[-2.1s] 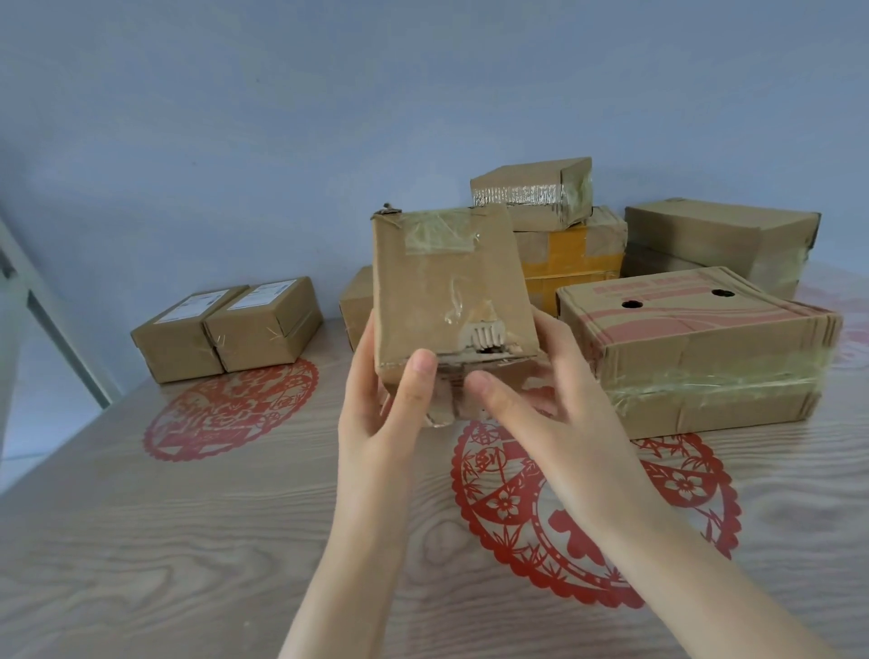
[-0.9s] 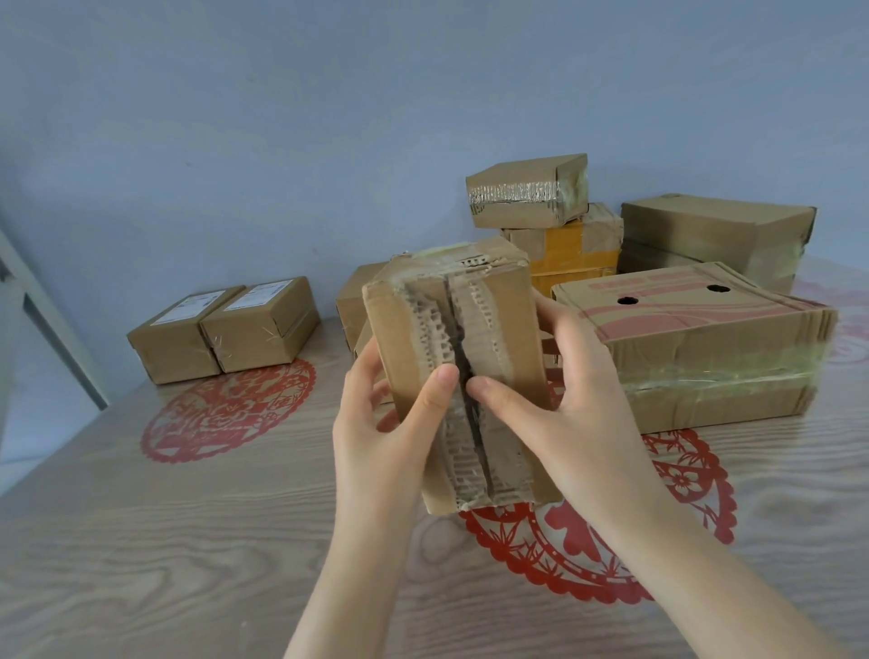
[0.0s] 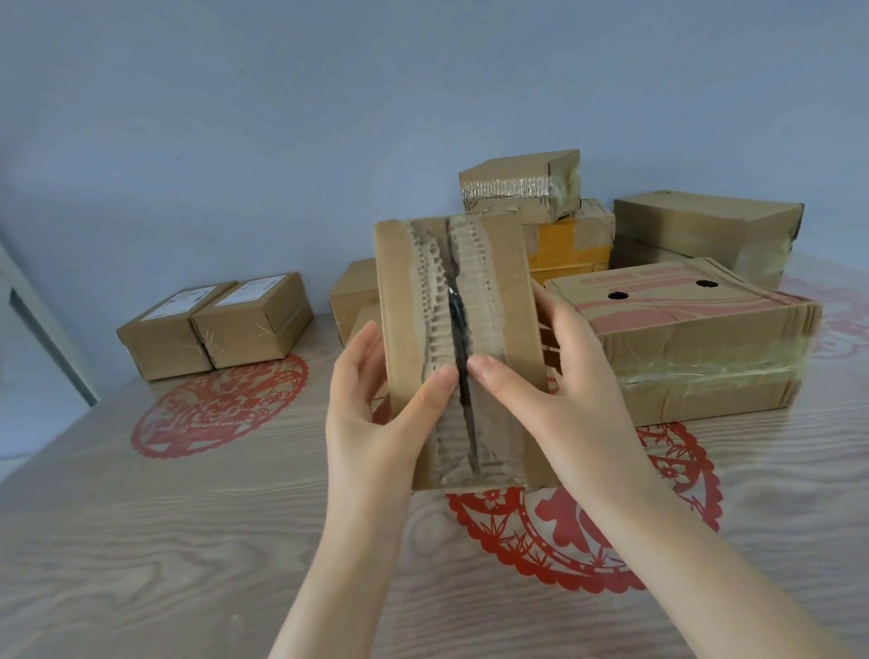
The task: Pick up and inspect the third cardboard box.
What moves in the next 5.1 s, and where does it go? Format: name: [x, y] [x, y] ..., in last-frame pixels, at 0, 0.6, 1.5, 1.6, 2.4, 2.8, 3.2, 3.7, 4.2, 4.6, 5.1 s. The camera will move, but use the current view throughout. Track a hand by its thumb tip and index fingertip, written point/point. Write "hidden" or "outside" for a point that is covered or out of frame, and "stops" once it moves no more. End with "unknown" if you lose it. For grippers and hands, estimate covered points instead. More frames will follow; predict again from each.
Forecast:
cardboard box with torn seams and shipping label: [462, 351] [458, 325] [462, 330] [461, 332] [457, 358] [454, 365] [471, 366] [451, 342] [463, 335] [448, 328] [462, 369]
left hand: [467, 369]/[390, 319] [456, 374]/[418, 306] [454, 374]/[397, 313] [461, 362]/[394, 313] [436, 367]/[420, 325] [441, 364]/[408, 324] [461, 370]/[415, 320] [447, 376]/[393, 313] [468, 375]/[417, 318] [454, 361]/[390, 300] [461, 388]/[423, 325]
right hand: [476, 365]/[511, 272] [459, 367]/[509, 267] [464, 374]/[511, 251] [459, 376]/[506, 254] [455, 373]/[512, 256] [462, 380]/[518, 259] [469, 354]/[503, 273] [457, 373]/[511, 259] [469, 363]/[535, 251] [450, 373]/[509, 247] [471, 359]/[511, 257]

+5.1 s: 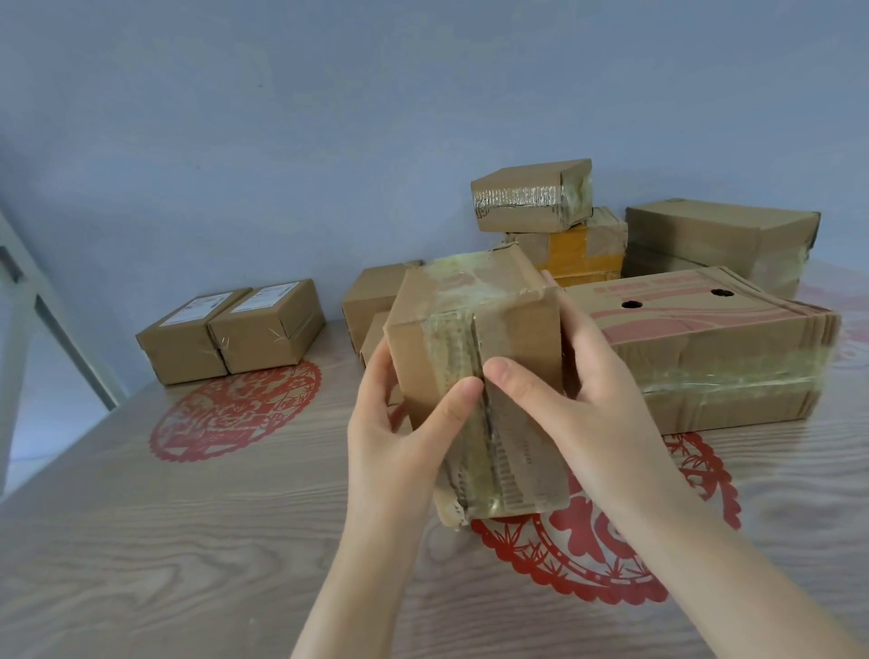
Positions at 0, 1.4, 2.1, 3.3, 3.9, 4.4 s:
cardboard box with torn seams and shipping label: [478, 378] [476, 361] [475, 347] [473, 387] [469, 375] [442, 348]
left hand: [478, 397]/[439, 333] [484, 386]/[438, 335] [464, 395]/[423, 323] [457, 380]/[455, 357] [464, 389]/[448, 348] [434, 379]/[422, 340]
right hand: [488, 368]/[527, 267] [485, 375]/[541, 262] [488, 376]/[540, 265] [458, 393]/[526, 267] [474, 379]/[529, 270] [453, 420]/[498, 276]

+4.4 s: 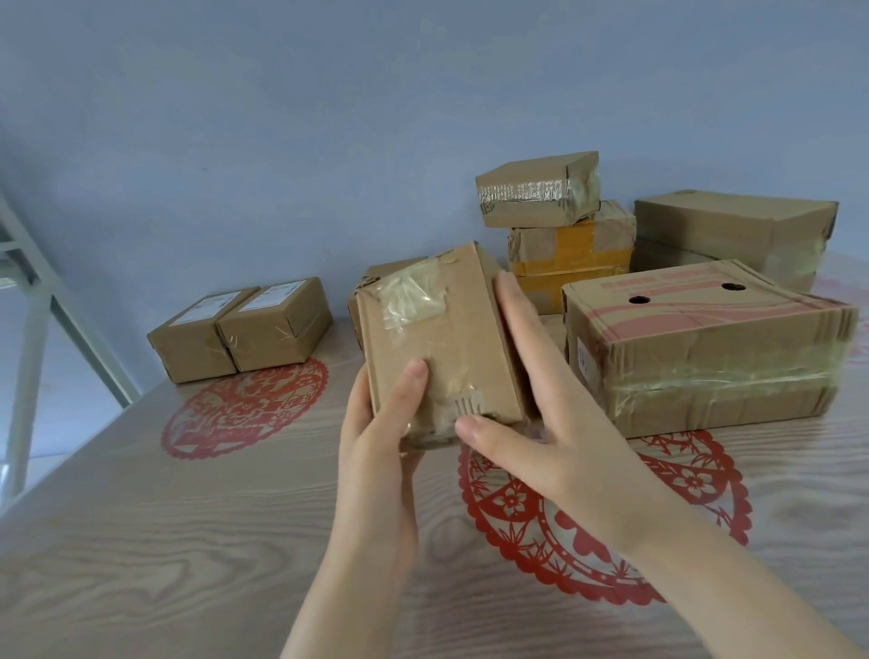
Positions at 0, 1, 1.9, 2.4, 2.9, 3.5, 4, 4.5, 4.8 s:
cardboard box with torn seams and shipping label: [443, 347] [473, 378] [492, 365] [477, 347] [458, 350] [487, 340] [456, 339] [461, 327] [452, 323]
left hand: [435, 378]/[424, 338] [471, 361]/[425, 331] [454, 374]/[426, 320] [470, 383]/[432, 335] [453, 384]/[420, 330] [429, 347]/[423, 304] [450, 380]/[365, 308] [444, 372]/[418, 344] [409, 368]/[406, 346]
right hand: [453, 419]/[499, 273] [474, 376]/[516, 271] [500, 360]/[522, 296] [498, 364]/[517, 293] [480, 390]/[497, 292] [527, 353]/[541, 275] [478, 367]/[526, 292] [507, 369]/[513, 309] [486, 353]/[513, 306]

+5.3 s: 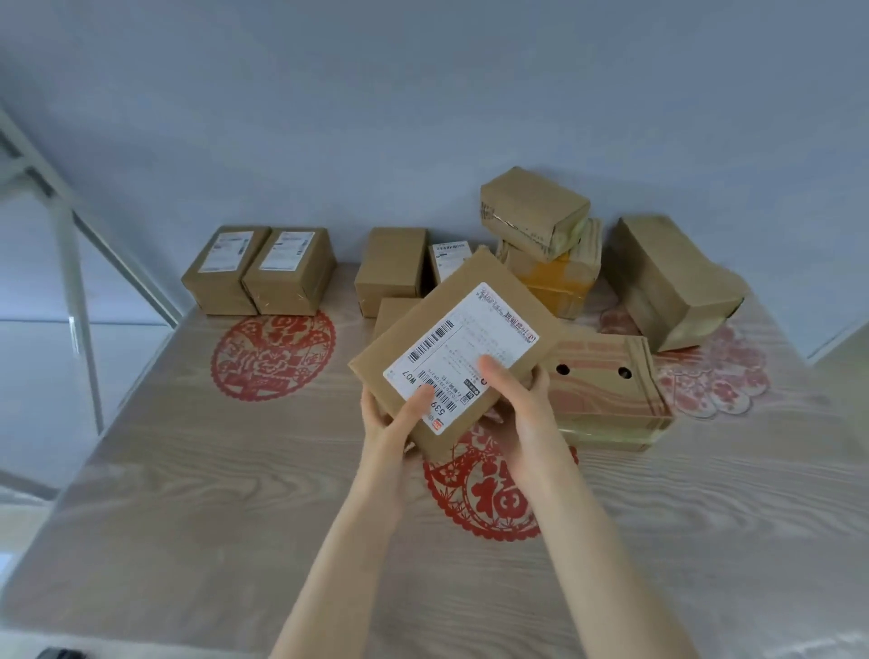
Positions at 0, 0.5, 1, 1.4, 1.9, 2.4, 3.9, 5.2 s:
cardboard box with torn seams and shipping label: [456, 349] [491, 336] [473, 330] [629, 299] [814, 302] outside outside outside
left hand: [445, 395]/[405, 362] [452, 331]/[361, 303] [495, 374]/[404, 339] [633, 338]/[560, 298] [844, 386]/[699, 355] outside/[758, 473] outside [861, 400]/[853, 400]
right hand: [471, 370]/[500, 345] [553, 359]/[538, 354] [502, 403]/[490, 401] [683, 338]/[646, 346] [857, 362]/[772, 373] outside outside outside

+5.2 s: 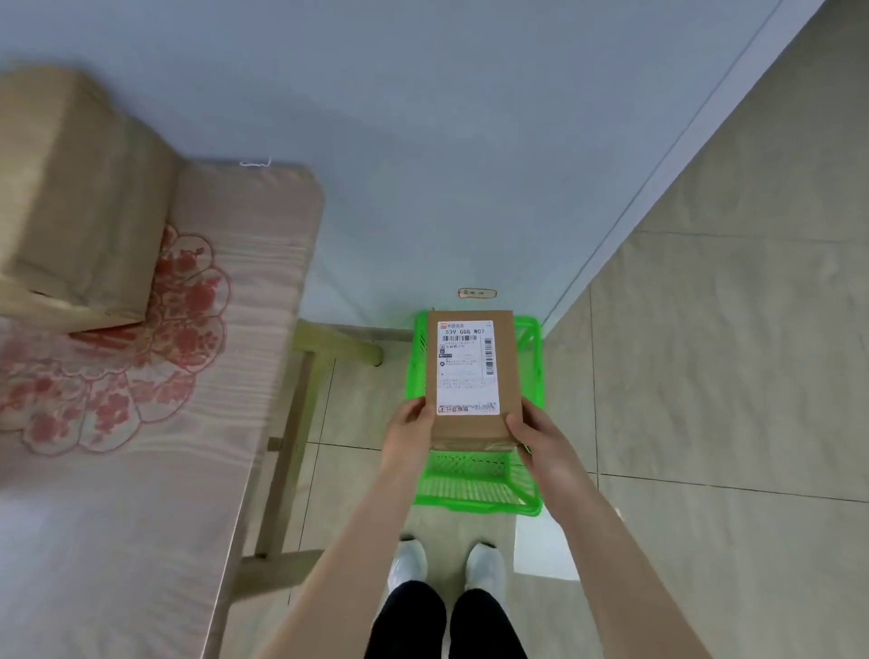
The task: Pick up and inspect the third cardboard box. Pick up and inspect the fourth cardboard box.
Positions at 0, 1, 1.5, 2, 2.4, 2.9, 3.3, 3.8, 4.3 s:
cardboard box with torn seams and shipping label: [471, 376] [455, 376] [453, 378] [453, 378] [453, 378] [453, 378] [453, 378] hidden hidden
left hand: [432, 401]/[434, 397] [432, 382]/[434, 384] [432, 376]/[432, 381] [420, 367]/[421, 367] [294, 497]/[340, 483] unknown
right hand: [506, 418]/[505, 396] [471, 400]/[470, 393] [478, 381]/[476, 390] [493, 382]/[486, 387] [457, 521]/[445, 502] outside unknown

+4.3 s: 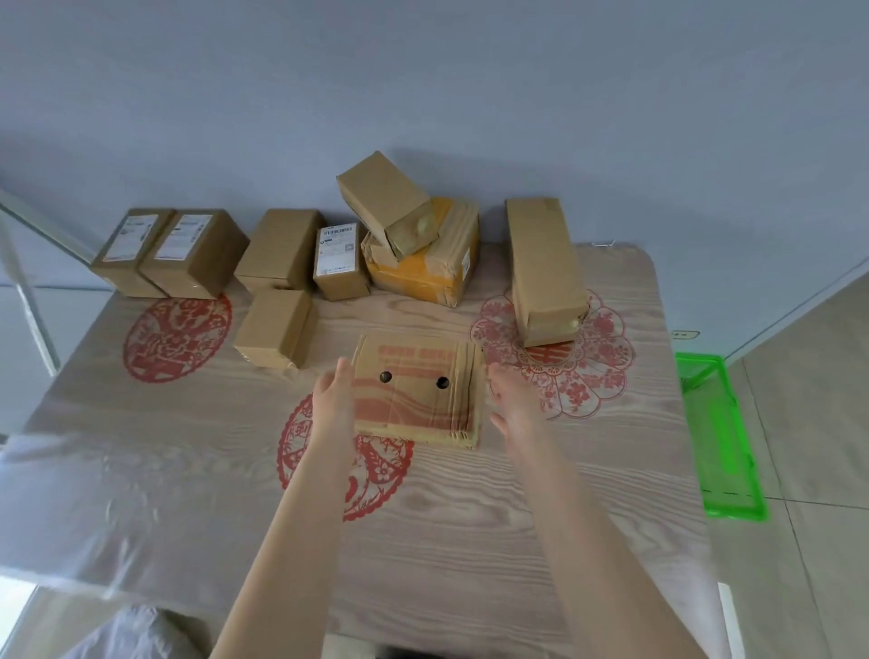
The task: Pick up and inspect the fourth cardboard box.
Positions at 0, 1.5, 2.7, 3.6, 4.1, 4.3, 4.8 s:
red-printed cardboard box with two holes: [414, 389] [320, 391] [178, 369] [260, 367] [277, 392] [279, 412] [266, 458]
left hand: [345, 358]/[344, 368] [208, 411]/[238, 365] [133, 414]/[135, 384] [218, 411]/[222, 364] [247, 440]/[246, 384] [246, 459]/[253, 408] [228, 508]/[223, 439]
right hand: [491, 365]/[496, 372] [293, 436]/[400, 399] [126, 418]/[218, 384] [219, 407]/[262, 379] [243, 444]/[280, 406] [248, 463]/[301, 408] [230, 511]/[286, 447]

